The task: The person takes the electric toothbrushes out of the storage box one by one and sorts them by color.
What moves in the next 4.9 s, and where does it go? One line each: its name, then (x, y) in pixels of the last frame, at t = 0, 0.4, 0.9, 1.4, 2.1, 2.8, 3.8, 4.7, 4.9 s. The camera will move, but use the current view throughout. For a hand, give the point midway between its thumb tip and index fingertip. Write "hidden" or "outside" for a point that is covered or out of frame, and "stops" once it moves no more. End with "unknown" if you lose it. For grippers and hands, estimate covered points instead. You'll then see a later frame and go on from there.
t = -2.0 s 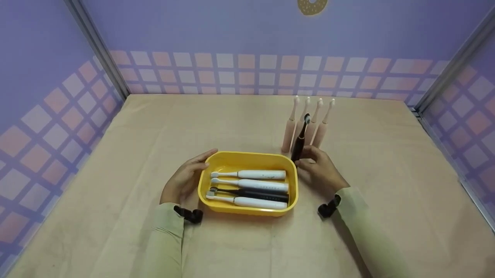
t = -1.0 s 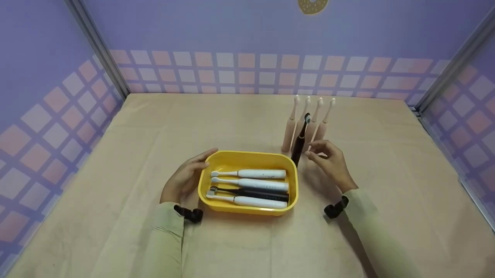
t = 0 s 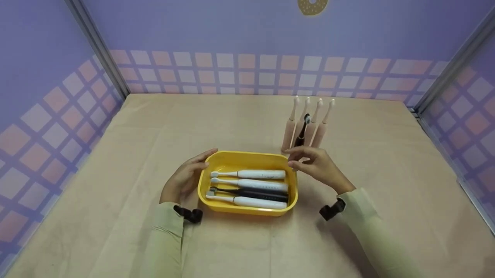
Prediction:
right hand: (284, 156) (272, 166) (266, 171) (263, 174) (257, 177) (247, 183) (252, 192) stops

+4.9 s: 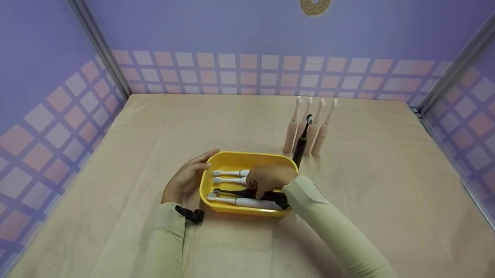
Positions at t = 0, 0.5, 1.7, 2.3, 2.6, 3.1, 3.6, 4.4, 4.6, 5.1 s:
black electric toothbrush: (254, 195) (255, 194) (257, 188) (256, 184) (258, 179) (266, 165) (283, 155) (315, 145) stops
right hand: (254, 192) (251, 192) (253, 185) (252, 180) (253, 176) (262, 162) (281, 153) (313, 144) stops

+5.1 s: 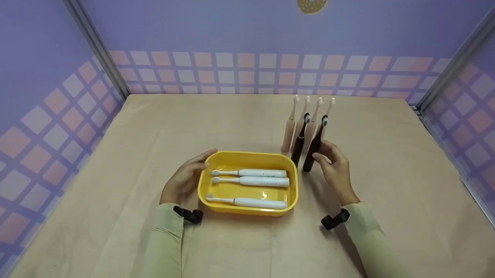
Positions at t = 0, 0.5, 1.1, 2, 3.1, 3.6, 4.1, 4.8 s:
right hand: (312, 145) (310, 146) (309, 145) (318, 141) (276, 158) (263, 160) (256, 165) (252, 171)

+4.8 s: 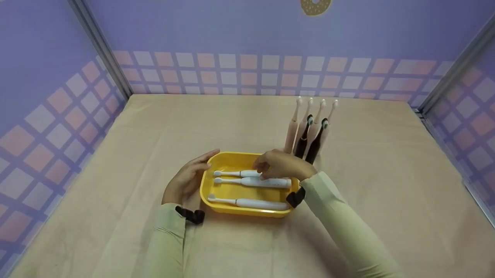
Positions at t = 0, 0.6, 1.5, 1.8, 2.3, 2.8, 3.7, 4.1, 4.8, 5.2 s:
white electric toothbrush: (254, 181) (254, 181) (254, 185) (253, 187) (253, 188) (253, 189) (254, 185) (254, 182) (258, 174) (267, 166)
right hand: (254, 172) (255, 175) (260, 180) (262, 183) (259, 185) (264, 187) (262, 184) (262, 183) (261, 176) (270, 171)

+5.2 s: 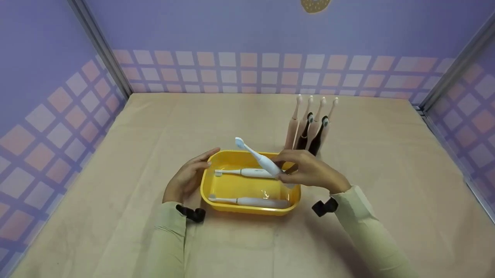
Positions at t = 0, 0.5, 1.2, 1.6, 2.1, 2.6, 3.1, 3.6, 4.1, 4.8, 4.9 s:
white electric toothbrush: (268, 164) (288, 157) (311, 152) (316, 152) (321, 152) (326, 152) (322, 159) (316, 163) stops
right hand: (271, 169) (286, 162) (305, 158) (308, 157) (311, 157) (315, 158) (312, 163) (309, 166) stops

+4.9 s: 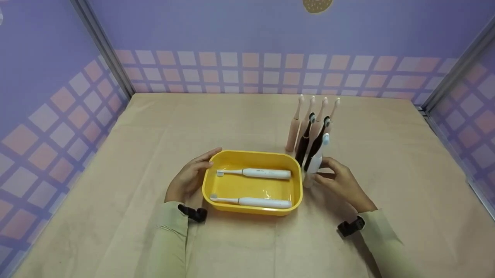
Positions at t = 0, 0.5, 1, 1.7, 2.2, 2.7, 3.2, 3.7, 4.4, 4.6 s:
right hand: (309, 166) (320, 156) (325, 157) (296, 162) (275, 159) (265, 162) (260, 164) (259, 167) stops

